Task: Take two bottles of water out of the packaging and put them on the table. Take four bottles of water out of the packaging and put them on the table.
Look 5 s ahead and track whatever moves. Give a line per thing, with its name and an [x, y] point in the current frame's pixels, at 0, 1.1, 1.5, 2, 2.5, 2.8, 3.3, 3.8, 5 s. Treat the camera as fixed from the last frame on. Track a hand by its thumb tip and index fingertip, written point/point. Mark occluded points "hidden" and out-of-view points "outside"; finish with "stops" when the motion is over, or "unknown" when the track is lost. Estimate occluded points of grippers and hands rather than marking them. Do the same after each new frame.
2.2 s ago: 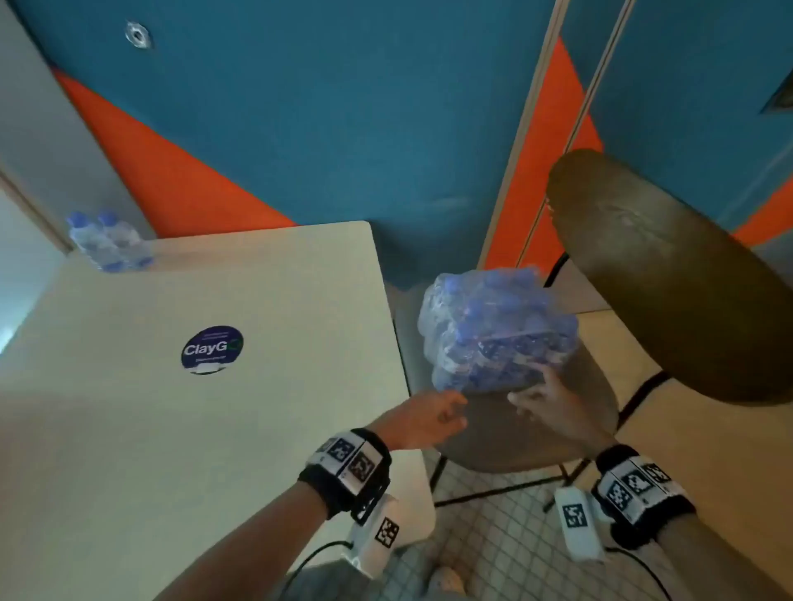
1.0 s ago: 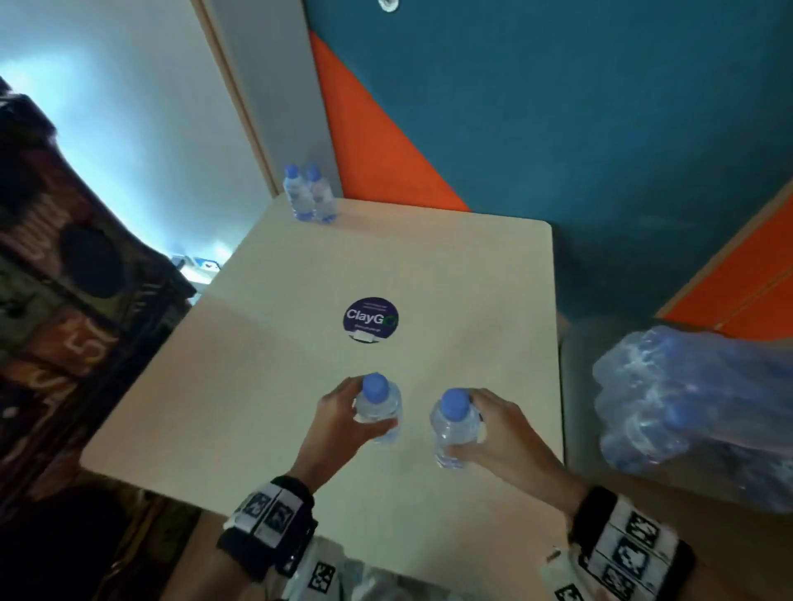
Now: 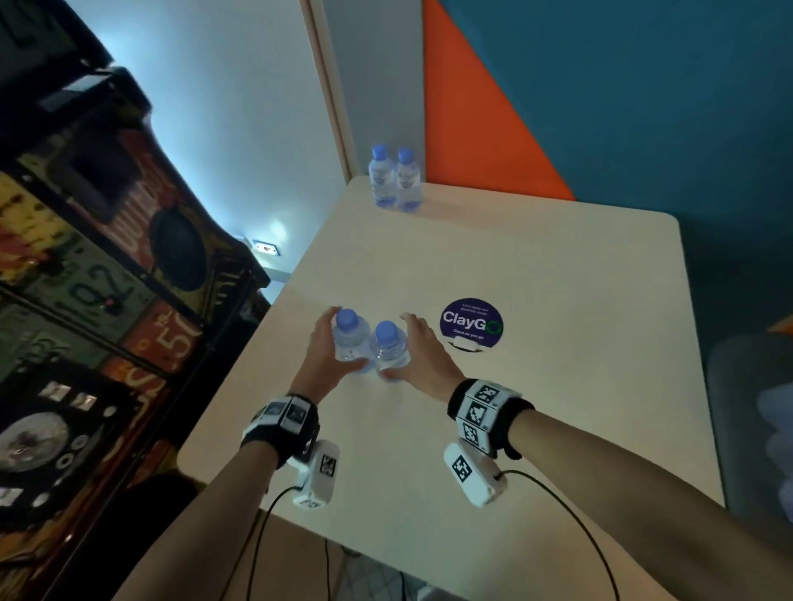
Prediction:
small water bottle with blue cap: hidden outside outside outside [578, 496] [373, 390] [340, 374] stops
small water bottle with blue cap: hidden outside outside outside [770, 573] [460, 413] [380, 387] stops
left hand: [369, 354]/[353, 323] outside outside outside [600, 533]/[597, 482] [394, 409]/[373, 383] [357, 392]/[343, 373] [389, 479]/[402, 467] outside
right hand: [382, 378]/[399, 325] outside outside outside outside [458, 444]/[470, 406] [373, 409]/[392, 370] [514, 465]/[524, 452] outside

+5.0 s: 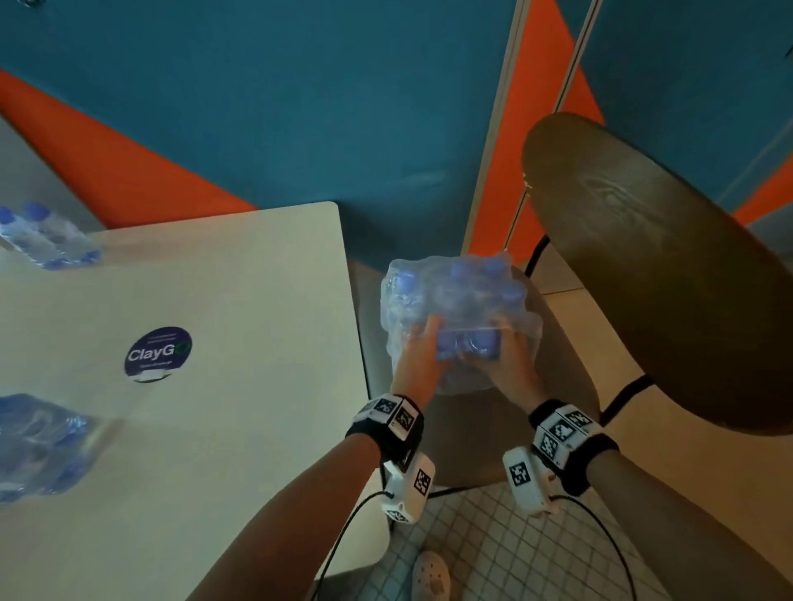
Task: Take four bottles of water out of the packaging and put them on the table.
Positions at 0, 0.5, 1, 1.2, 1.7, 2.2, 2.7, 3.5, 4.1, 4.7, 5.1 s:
small water bottle with blue cap: [446, 344] [356, 434] [110, 419] [97, 408] [86, 403] [77, 399] stops
small water bottle with blue cap: [483, 343] [447, 401] [163, 415] [140, 395] [138, 397] [135, 390] stops
small water bottle with blue cap: hidden hidden hidden hidden hidden hidden hidden [442, 388] [136, 460] [86, 445] [70, 445]
small water bottle with blue cap: hidden hidden hidden hidden hidden hidden hidden hidden [179, 444] [130, 437] [126, 437]
left hand: [449, 358]/[446, 323] [370, 441]/[358, 410] [115, 423]/[96, 400] [97, 414]/[77, 392] [86, 409]/[65, 372] [249, 403]/[255, 393] [458, 335]/[451, 336] [451, 415]/[457, 375] [151, 468]/[139, 441] [82, 452]/[69, 411] [98, 479]/[76, 423]
right hand: [463, 358]/[475, 326] [429, 426]/[442, 392] [135, 443]/[144, 395] [108, 420]/[121, 364] [102, 417]/[123, 363] [365, 426]/[372, 432] [488, 342]/[501, 326] unknown

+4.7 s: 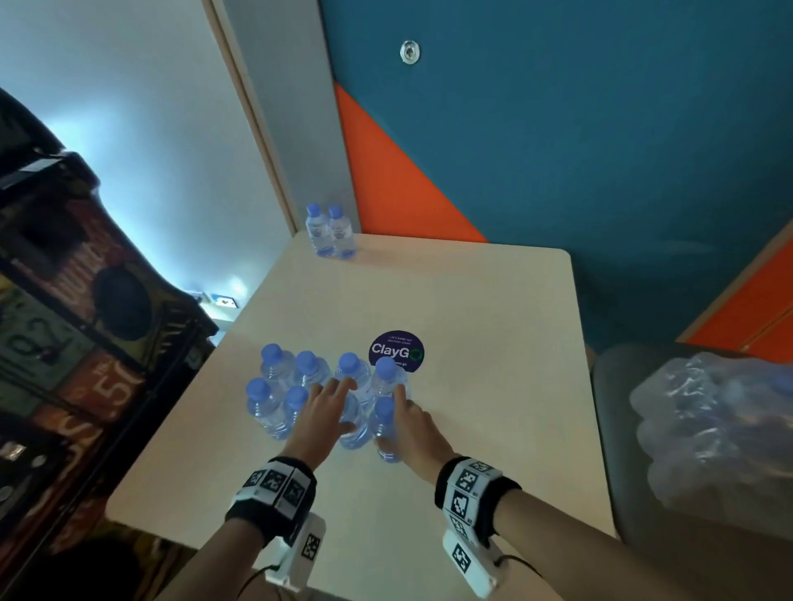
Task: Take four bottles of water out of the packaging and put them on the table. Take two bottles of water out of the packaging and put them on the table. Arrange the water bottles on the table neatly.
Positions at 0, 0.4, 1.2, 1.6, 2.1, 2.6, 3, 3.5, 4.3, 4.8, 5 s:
small water bottle with blue cap: [279, 368] [279, 368] [279, 368] [279, 368] [279, 368] [279, 368] [279, 368] [279, 368] [282, 371] [300, 285] [310, 253]
small water bottle with blue cap: [312, 371] [312, 371] [312, 371] [312, 371] [312, 371] [312, 371] [312, 371] [312, 371] [315, 380] [330, 288] [334, 251]
small water bottle with blue cap: hidden hidden hidden [786, 451] [679, 536] [453, 412] [446, 391] [428, 395] hidden hidden hidden
small water bottle with blue cap: hidden hidden hidden outside outside [504, 451] [431, 444] stops
left hand: [357, 427]/[356, 388] [375, 460]/[373, 405] [790, 432]/[751, 400] [784, 478]/outside [707, 557]/[701, 511] [461, 418]/[462, 398] [440, 397]/[443, 377] [401, 347]/[402, 321] [268, 359]/[284, 357] [291, 275]/[300, 269] [301, 239]/[306, 236]
right hand: [378, 436]/[391, 392] [452, 501]/[455, 471] outside outside outside [522, 471]/[516, 440] [432, 438]/[433, 426] [418, 413]/[422, 383] [309, 360]/[310, 358] [322, 271]/[321, 259] [331, 236]/[325, 223]

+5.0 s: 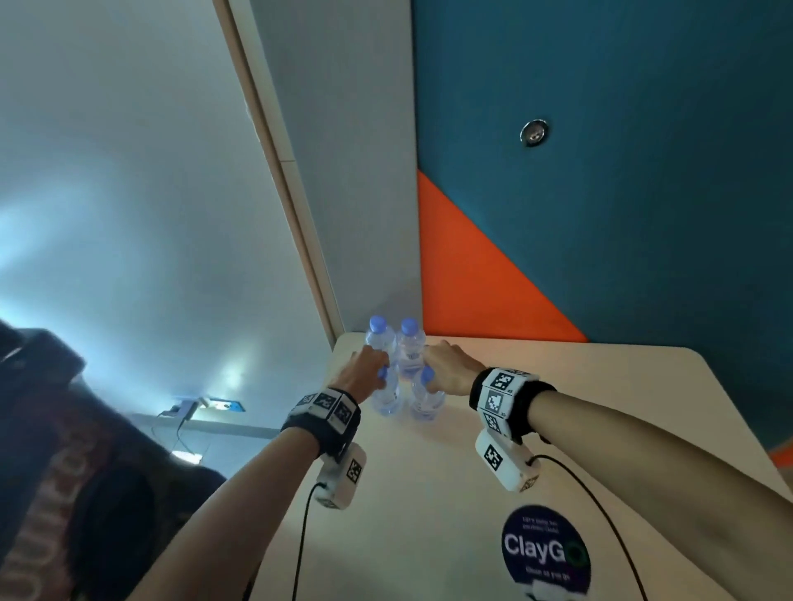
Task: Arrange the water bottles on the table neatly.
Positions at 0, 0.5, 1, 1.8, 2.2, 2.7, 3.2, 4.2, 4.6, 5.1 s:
small water bottle with blue cap: [385, 392] [378, 378] [378, 375] [370, 364] stops
small water bottle with blue cap: [426, 393] [411, 375] [410, 376] [401, 363] stops
small water bottle with blue cap: hidden hidden hidden outside outside [461, 378] [448, 351] [447, 349] [445, 338] [445, 338]
small water bottle with blue cap: hidden hidden hidden outside outside [502, 386] [482, 352] [482, 349] [481, 341] [481, 341]
left hand: [382, 382]/[385, 374] [373, 355]/[378, 345] [374, 361]/[375, 331] outside outside [463, 368]/[461, 361] [446, 328]/[444, 329] [455, 340]/[447, 319] [534, 590]/[527, 539] outside
right hand: [437, 386]/[439, 376] [412, 352]/[415, 348] [409, 362]/[413, 346] outside outside [516, 372]/[520, 367] [494, 335]/[490, 335] [497, 351]/[491, 326] outside/[572, 572] outside

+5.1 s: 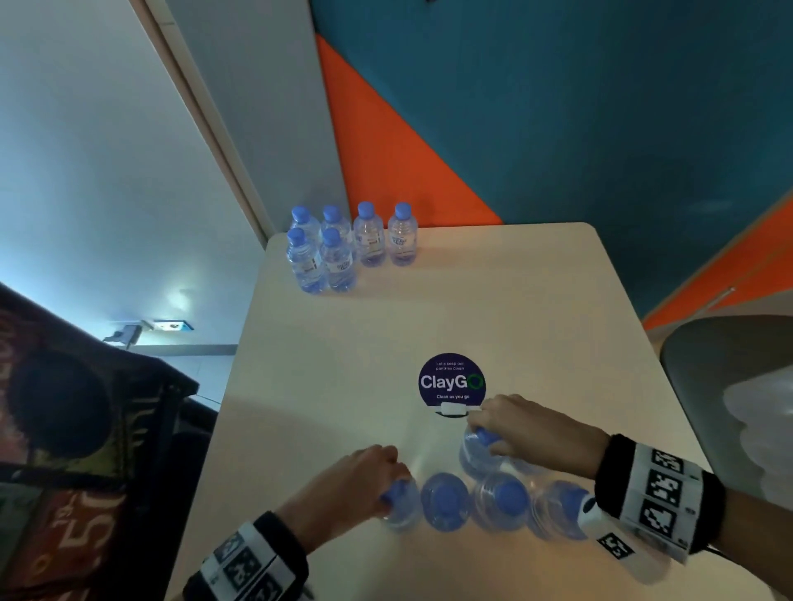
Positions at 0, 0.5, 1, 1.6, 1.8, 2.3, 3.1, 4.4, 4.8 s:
small water bottle with blue cap: [399, 501] [385, 330] [369, 270] [370, 268] [369, 267] [363, 252] stops
small water bottle with blue cap: [483, 451] [436, 326] [408, 268] [401, 256] [401, 254] [406, 258] stops
small water bottle with blue cap: [446, 501] [446, 501] [446, 501] [446, 501] [446, 501] [446, 501] [445, 491] [435, 236] [434, 234]
small water bottle with blue cap: [541, 448] [541, 448] [541, 448] [541, 448] [541, 448] [541, 448] [539, 444] [468, 234] [464, 229]
left hand: [389, 502]/[410, 479] [380, 323]/[385, 312] [363, 241]/[365, 243] [362, 240]/[362, 241] [361, 240]/[362, 238] [380, 270]/[375, 237] [444, 489]/[462, 481] [434, 212]/[435, 217] [434, 211]/[432, 213]
right hand: [496, 446]/[487, 439] [443, 316]/[452, 304] [411, 246]/[411, 243] [400, 235]/[402, 227] [403, 238]/[403, 231] [452, 278]/[446, 251] [563, 450]/[544, 431] [477, 220]/[473, 219] [474, 216]/[465, 211]

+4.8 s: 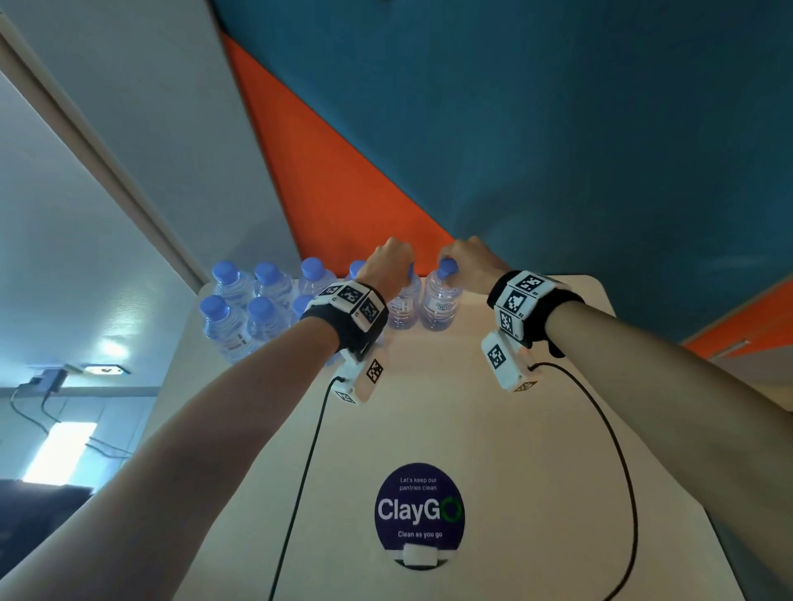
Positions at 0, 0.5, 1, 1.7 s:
small water bottle with blue cap: outside outside outside [443, 554]
left hand: [401, 272]/[400, 273] [412, 299]/[400, 276] outside outside/[465, 580]
right hand: [454, 279]/[443, 271] [481, 310]/[467, 271] outside outside

